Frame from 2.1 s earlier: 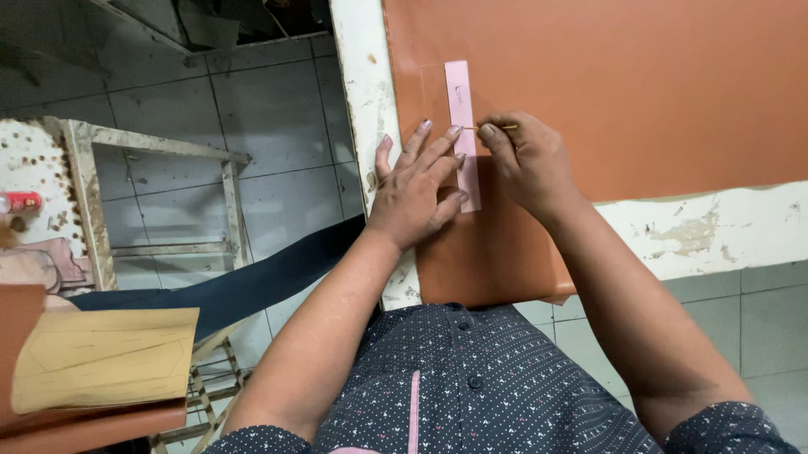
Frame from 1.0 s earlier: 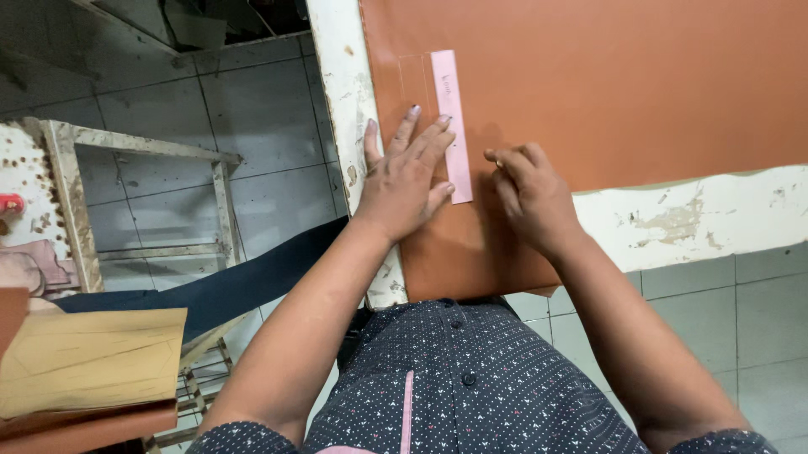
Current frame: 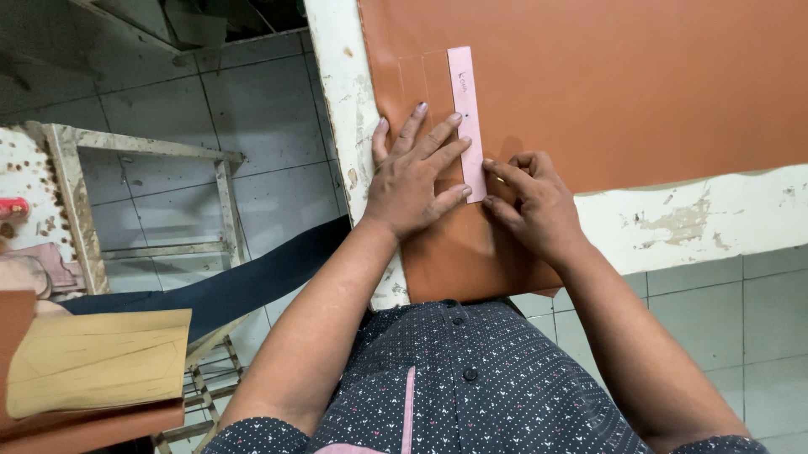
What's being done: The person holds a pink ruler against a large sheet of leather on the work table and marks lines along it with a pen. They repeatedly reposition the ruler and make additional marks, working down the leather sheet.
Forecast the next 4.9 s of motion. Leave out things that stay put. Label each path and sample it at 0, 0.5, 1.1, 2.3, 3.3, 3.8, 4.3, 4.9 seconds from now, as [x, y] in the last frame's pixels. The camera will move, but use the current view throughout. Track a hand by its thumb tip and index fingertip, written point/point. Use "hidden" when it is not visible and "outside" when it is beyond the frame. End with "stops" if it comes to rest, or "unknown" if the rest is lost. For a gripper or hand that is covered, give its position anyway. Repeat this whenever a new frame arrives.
thin gold marking pen: [500, 179] [501, 172] [487, 31] [502, 208] [484, 121] [484, 148] [539, 183] [538, 191]
left hand: [466, 196]/[466, 144] [464, 197]/[466, 145] [464, 196]/[465, 146] [465, 192]/[467, 145] [463, 193]/[463, 150] [463, 192]/[460, 152] [454, 189]/[447, 130] [453, 185]/[449, 128]
right hand: [487, 204]/[490, 163] [493, 187]/[491, 165] [468, 13]/[460, 22] [507, 214]/[509, 210] [487, 121]/[494, 118] [482, 154]/[487, 150] [543, 181]/[535, 155] [537, 186]/[536, 159]

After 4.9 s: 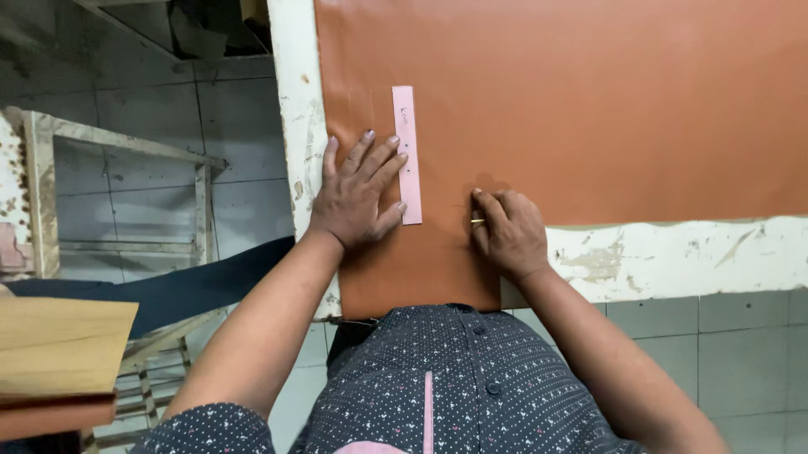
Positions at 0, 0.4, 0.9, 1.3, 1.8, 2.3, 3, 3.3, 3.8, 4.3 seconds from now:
pink ruler: [408, 155] [423, 151] [433, 151] stops
thin gold marking pen: [478, 221] [471, 206] [457, 211] [456, 210] [457, 208] [469, 108] [443, 77] [448, 77] [459, 222] [445, 225]
left hand: [402, 208]/[402, 155] [417, 205]/[417, 150] [427, 200]/[426, 148] [428, 202]/[428, 150] [428, 206]/[427, 151] [428, 208]/[434, 158] stops
right hand: [479, 216]/[478, 192] [471, 212]/[471, 189] [450, 220]/[447, 187] [447, 221]/[447, 189] [452, 223]/[451, 191] [464, 99]/[463, 92] [427, 59]/[431, 59] [441, 64]/[445, 62] [461, 230]/[463, 224] [450, 231]/[452, 225]

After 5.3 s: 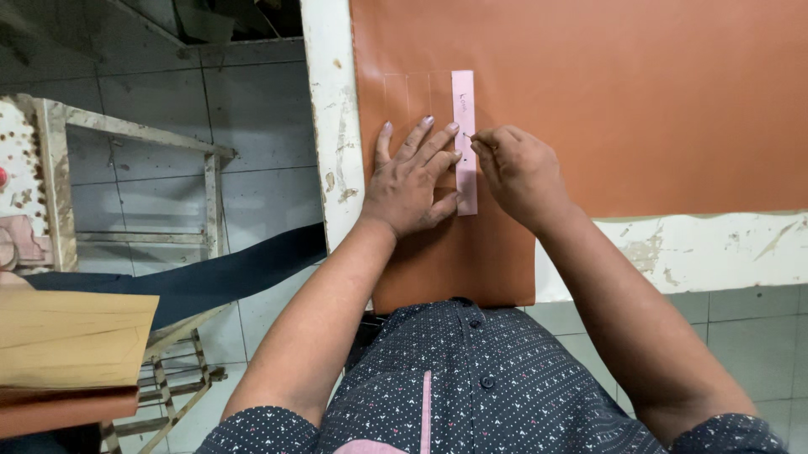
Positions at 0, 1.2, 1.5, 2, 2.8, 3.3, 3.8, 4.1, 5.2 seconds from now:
pink ruler: [465, 143] [485, 141] stops
thin gold marking pen: [477, 139] [507, 201] [506, 201] [505, 200] [514, 70] [501, 62] [507, 160] [509, 210] [510, 163]
left hand: [458, 198]/[455, 158] [476, 195]/[476, 142] [476, 202]/[478, 145] [476, 201]/[477, 142] [476, 200]/[484, 153] [476, 203]/[484, 152] [477, 202]/[484, 152] [476, 201]/[483, 149] [475, 203]/[473, 160]
right hand: [480, 140]/[485, 138] [495, 215]/[498, 181] [494, 214]/[497, 182] [496, 214]/[496, 181] [509, 49]/[502, 48] [495, 45]/[500, 44] [507, 148]/[511, 145] [514, 219]/[518, 215] [509, 167]/[514, 163]

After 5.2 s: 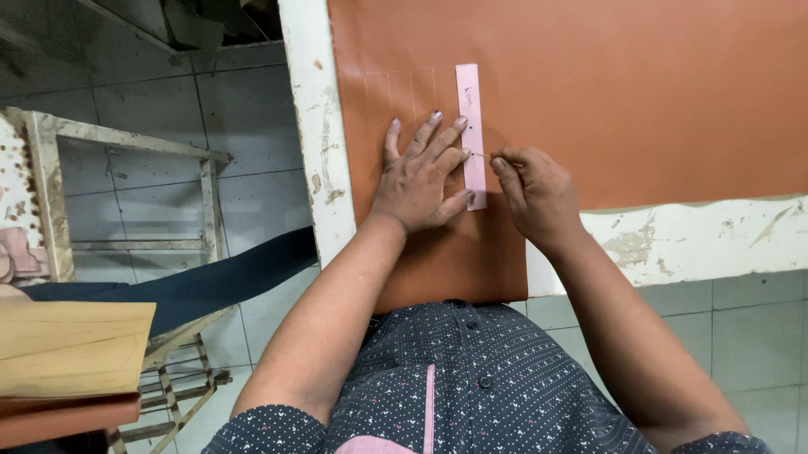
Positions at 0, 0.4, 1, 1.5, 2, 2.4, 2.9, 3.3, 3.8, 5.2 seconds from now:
pink ruler: [471, 136] [472, 137] [470, 137] [487, 135] stops
thin gold marking pen: [497, 158] [498, 143] [488, 128] [522, 210] [521, 212] [520, 212] [519, 211] [532, 172] [517, 50] [520, 209]
left hand: [466, 199]/[462, 155] [468, 198]/[463, 157] [464, 195]/[462, 155] [481, 194]/[482, 133] [476, 177]/[486, 140] [479, 181]/[485, 138] [484, 189]/[482, 135] stops
right hand: [497, 161]/[502, 157] [491, 146]/[500, 143] [493, 125]/[499, 124] [513, 206]/[514, 184] [504, 208]/[509, 185] [503, 207]/[507, 183] [503, 209]/[506, 183] [518, 175]/[519, 162] [503, 26]/[496, 27] [523, 214]/[527, 211]

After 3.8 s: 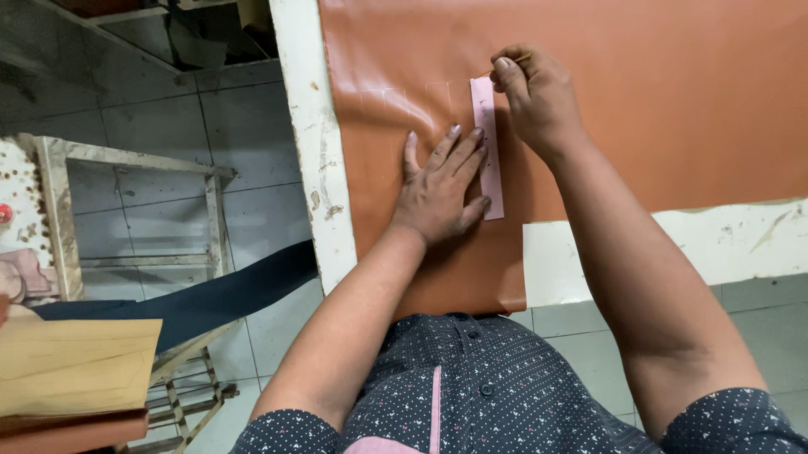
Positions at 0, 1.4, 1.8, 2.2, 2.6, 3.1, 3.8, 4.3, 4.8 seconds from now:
pink ruler: [487, 148] [486, 146] [487, 147] [486, 148] [487, 148] [481, 144] [477, 143] [484, 149] [510, 171]
thin gold marking pen: [508, 66] [518, 220] [534, 206] [503, 169] [500, 140] [565, 212] [586, 244] [585, 247] [552, 174]
left hand: [484, 202]/[481, 150] [482, 202]/[480, 144] [483, 201]/[477, 157] [482, 204]/[477, 158] [482, 203]/[475, 162] [473, 189]/[469, 142] [469, 187]/[465, 133] [502, 210]/[483, 160] [429, 161]/[434, 122]
right hand: [493, 43]/[486, 44] [520, 224]/[525, 221] [516, 205]/[517, 199] [504, 177]/[509, 173] [504, 141]/[508, 138] [564, 216]/[566, 205] [578, 242]/[586, 240] [575, 243]/[586, 240] [541, 191]/[554, 171]

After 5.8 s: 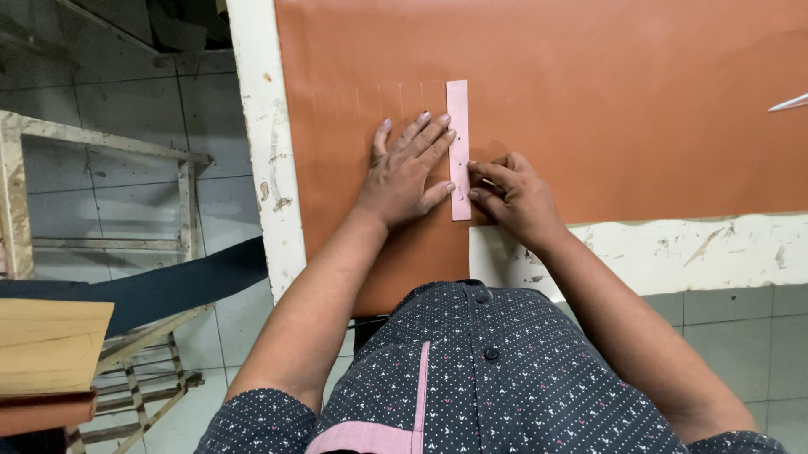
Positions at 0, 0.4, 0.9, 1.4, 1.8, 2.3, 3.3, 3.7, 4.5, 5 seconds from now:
thin gold marking pen: [486, 182] [486, 182] [484, 185] [495, 151] [492, 81] [466, 78] [474, 80] [480, 217] [467, 220] [469, 173]
left hand: [453, 187]/[452, 131] [453, 191]/[451, 133] [453, 198]/[449, 132] [453, 198]/[454, 138] [453, 199]/[454, 140] [454, 198]/[455, 136] [454, 197]/[455, 138] [457, 196]/[455, 137] [454, 197]/[450, 146] [453, 198]/[448, 154]
right hand: [473, 194]/[471, 166] [474, 194]/[471, 165] [473, 194]/[469, 165] [490, 145]/[485, 147] [484, 68]/[476, 63] [460, 64]/[461, 62] [473, 78]/[477, 76] [486, 224]/[488, 217] [479, 228]/[475, 218] [472, 179]/[479, 173]

